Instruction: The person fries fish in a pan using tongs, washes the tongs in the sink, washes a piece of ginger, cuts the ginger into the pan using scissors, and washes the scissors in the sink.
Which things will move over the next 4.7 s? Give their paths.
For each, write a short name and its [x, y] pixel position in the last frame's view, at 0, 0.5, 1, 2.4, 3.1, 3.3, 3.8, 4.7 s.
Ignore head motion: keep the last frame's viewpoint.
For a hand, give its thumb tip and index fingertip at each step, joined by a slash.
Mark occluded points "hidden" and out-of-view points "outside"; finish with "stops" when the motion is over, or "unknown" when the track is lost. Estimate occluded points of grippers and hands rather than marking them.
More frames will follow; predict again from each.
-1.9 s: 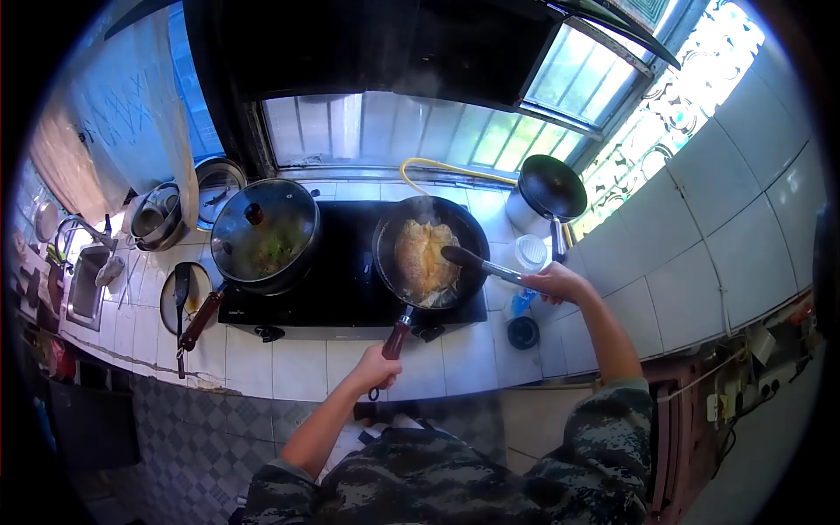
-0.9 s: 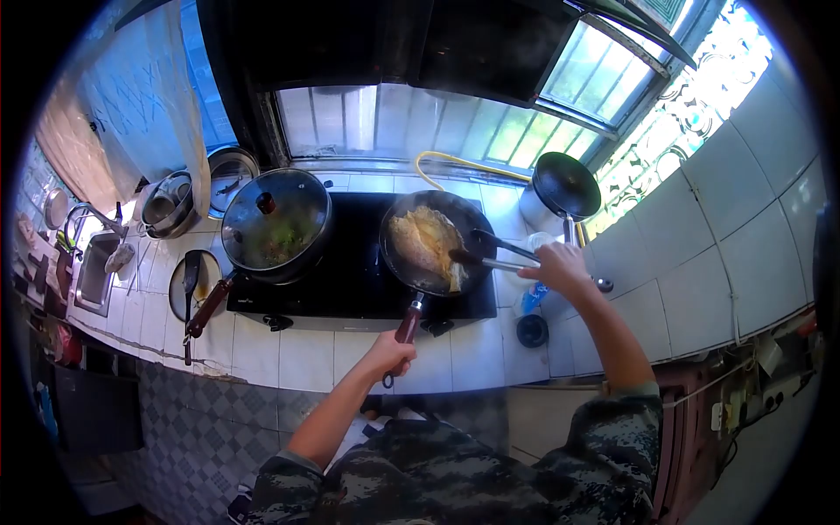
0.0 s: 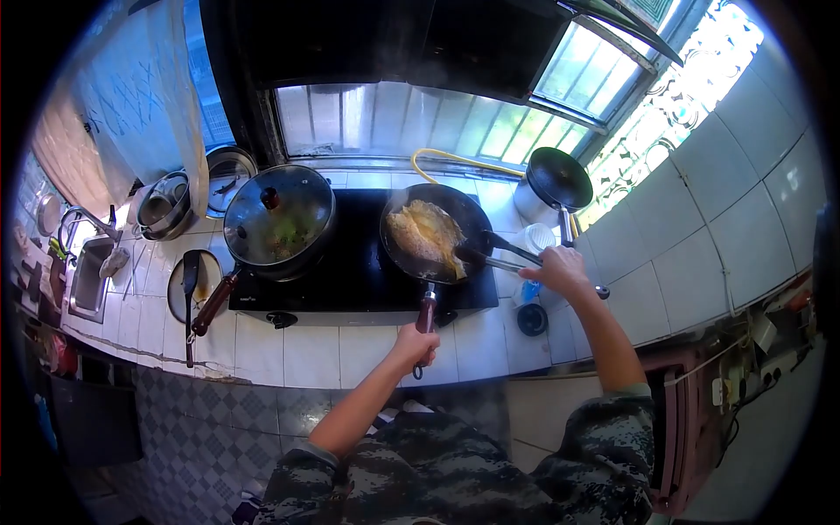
metal tongs with black tips: [528, 264] [525, 265] [527, 263] [513, 274] [519, 278] [519, 276] [519, 280] [515, 273]
right hand: [520, 275]/[546, 271] [518, 277]/[544, 272] [519, 276]/[544, 269] [509, 281]/[522, 279] [517, 283]/[529, 283] [520, 282]/[532, 283] [525, 278]/[538, 294] [523, 273]/[534, 287]

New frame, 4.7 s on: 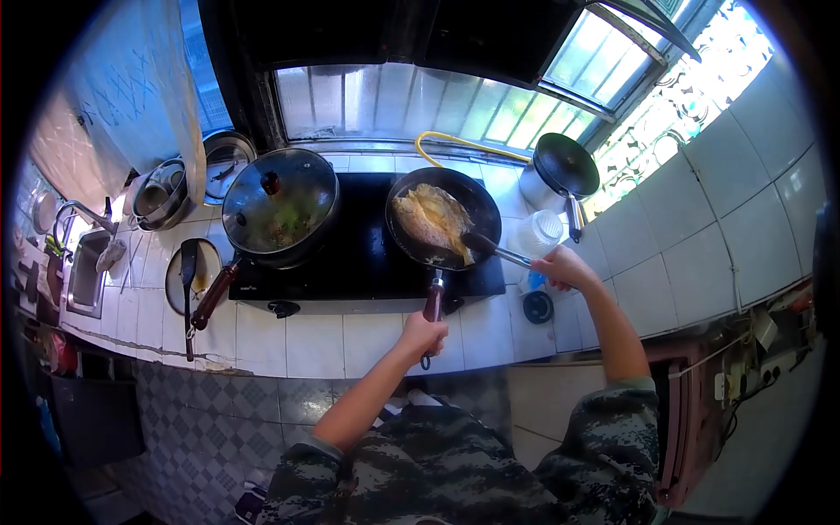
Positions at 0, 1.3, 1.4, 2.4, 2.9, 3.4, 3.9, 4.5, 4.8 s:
fried fish: [432, 220] [435, 208] [438, 206] [444, 220] stops
metal tongs with black tips: [525, 261] [511, 267] [518, 259] [520, 275] [517, 262] [537, 271] [524, 277] [217, 375] [118, 403]
left hand: [448, 331]/[440, 324] [466, 297]/[457, 294] [469, 291]/[460, 289] [451, 324]/[442, 316] [462, 310]/[456, 306] [444, 309]/[442, 309] [397, 389]/[383, 380] [272, 459]/[262, 421] [172, 457]/[167, 446]
right hand: [534, 261]/[545, 276] [523, 275]/[533, 297] [533, 269]/[539, 293] [515, 280]/[531, 283] [531, 274]/[536, 287] [544, 291]/[525, 312] [534, 298]/[508, 302] [238, 413]/[231, 399] [139, 441]/[140, 436]

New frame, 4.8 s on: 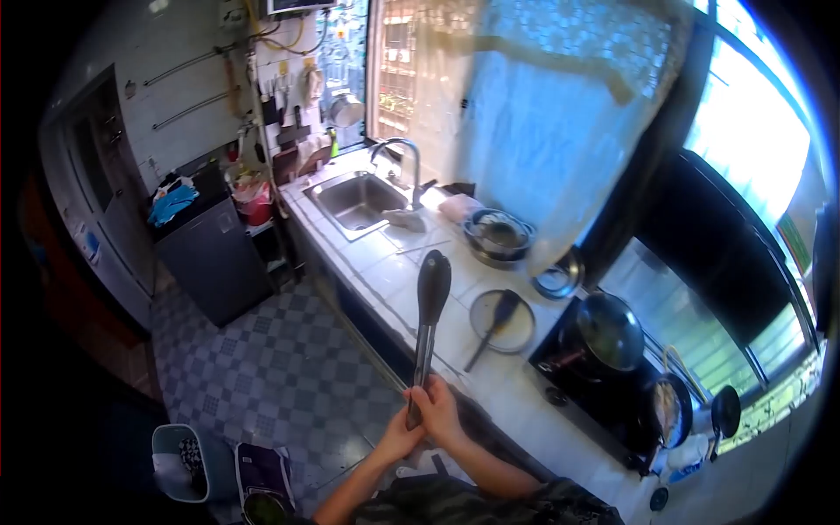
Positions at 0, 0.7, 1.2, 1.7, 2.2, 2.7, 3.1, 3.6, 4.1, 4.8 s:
metal tongs with black tips: [425, 341] [296, 238] [324, 202] [340, 195] [335, 189] [330, 182] [330, 190] [331, 191] [331, 192] [326, 184]
left hand: [430, 424]/[427, 411] [294, 254]/[295, 257] [314, 216]/[311, 218] [326, 201]/[323, 202] [329, 191]/[325, 193] [324, 184]/[320, 184] [324, 194]/[321, 198] [326, 194]/[322, 196] [322, 195]/[319, 199] [318, 187]/[314, 191]
right hand: [419, 386]/[417, 382] [293, 244]/[291, 253] [373, 194]/[375, 195] [441, 187]/[440, 190] [410, 203]/[410, 205] [359, 225]/[361, 226] [370, 206]/[373, 210] [359, 195]/[359, 202] [380, 195]/[382, 198] [419, 184]/[426, 183]

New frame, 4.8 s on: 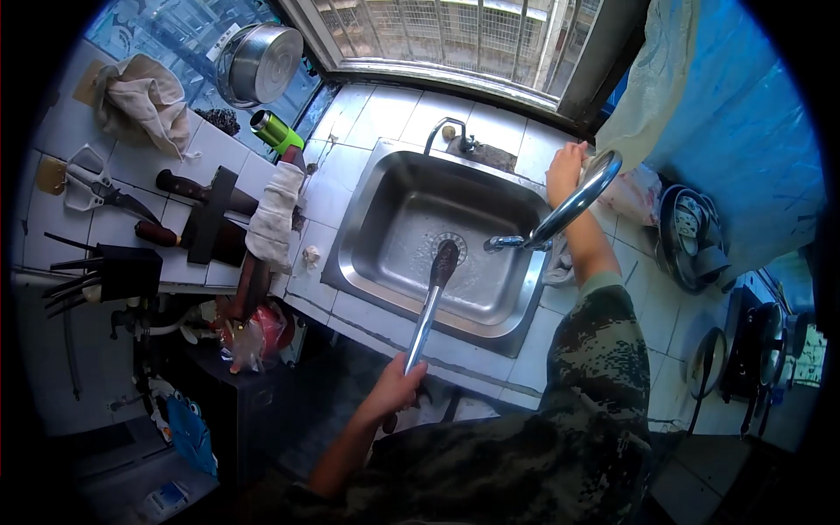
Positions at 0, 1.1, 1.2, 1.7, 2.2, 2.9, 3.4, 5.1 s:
metal tongs with black tips: [423, 328] [514, 514] outside outside [706, 512] [753, 476] hidden hidden
left hand: [425, 362]/[420, 370] outside/[465, 521] outside outside outside [750, 478]/[755, 473] [755, 466]/[759, 458] [742, 445]/[738, 440]
right hand: [558, 168]/[566, 158] [533, 494]/[536, 496] [553, 508]/[555, 510] outside [670, 511]/[670, 512] [753, 474]/[751, 477] unknown

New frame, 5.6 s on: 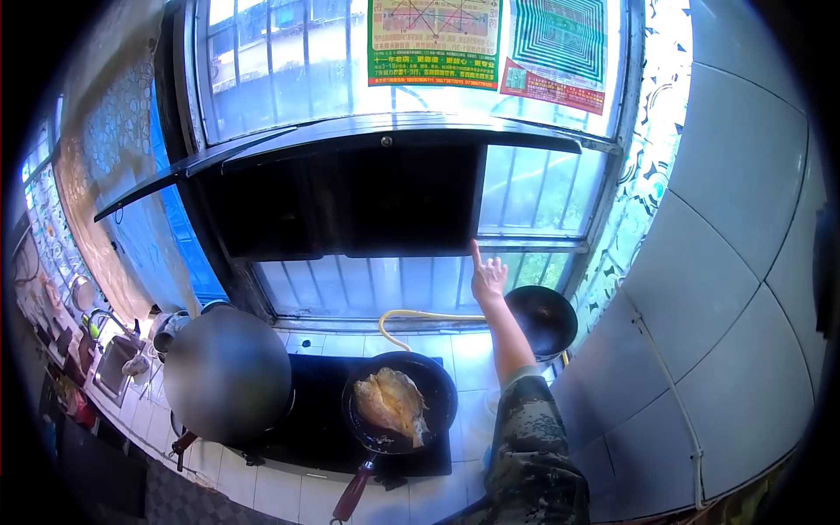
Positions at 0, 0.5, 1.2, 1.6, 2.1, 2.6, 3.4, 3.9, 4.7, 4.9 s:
metal tongs with black tips: hidden hidden outside outside outside [624, 518] [624, 518] [624, 518] hidden hidden
piece of ginger: hidden hidden hidden hidden hidden hidden hidden hidden [186, 520] [154, 489]

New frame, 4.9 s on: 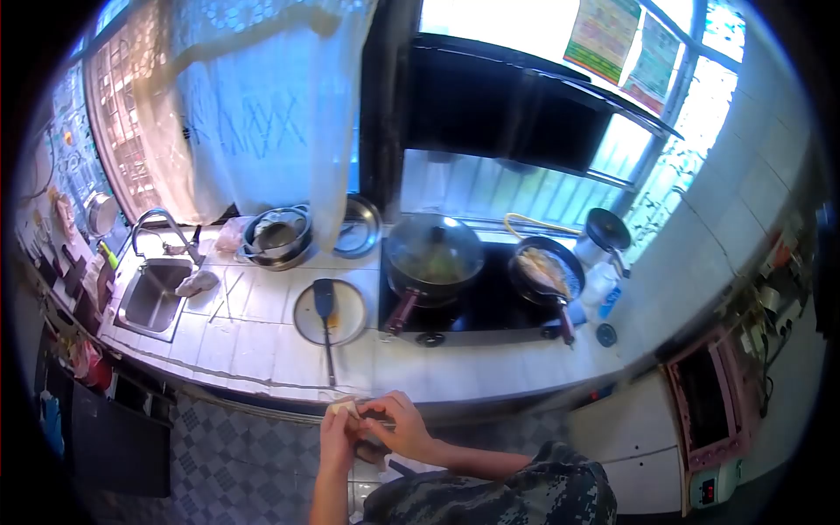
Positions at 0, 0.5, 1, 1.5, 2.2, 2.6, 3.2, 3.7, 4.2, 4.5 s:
faucet lever handle: hidden [198, 234] [198, 234] [198, 234] [198, 234] [198, 234] [191, 232] [172, 234] stops
piece of ginger: [346, 411] [206, 387] [140, 362] [147, 322] [169, 286] [162, 289] [153, 294] [144, 299] hidden hidden
left hand: [340, 407]/[351, 400] [196, 368]/[208, 377] [133, 347]/[139, 352] [143, 308]/[146, 312] [164, 277]/[167, 280] [161, 287]/[164, 286] [157, 299]/[160, 299] [138, 295]/[141, 294] [121, 304]/[123, 307] [117, 302]/[118, 304]
right hand: [370, 422]/[370, 407] [203, 342]/[202, 336] [155, 321]/[156, 317] [188, 235]/[190, 234] [178, 265]/[182, 264] [159, 287]/[163, 287] [191, 235]/[198, 230] [164, 291]/[167, 289] [58, 256]/[59, 248] [51, 243]/[53, 234]

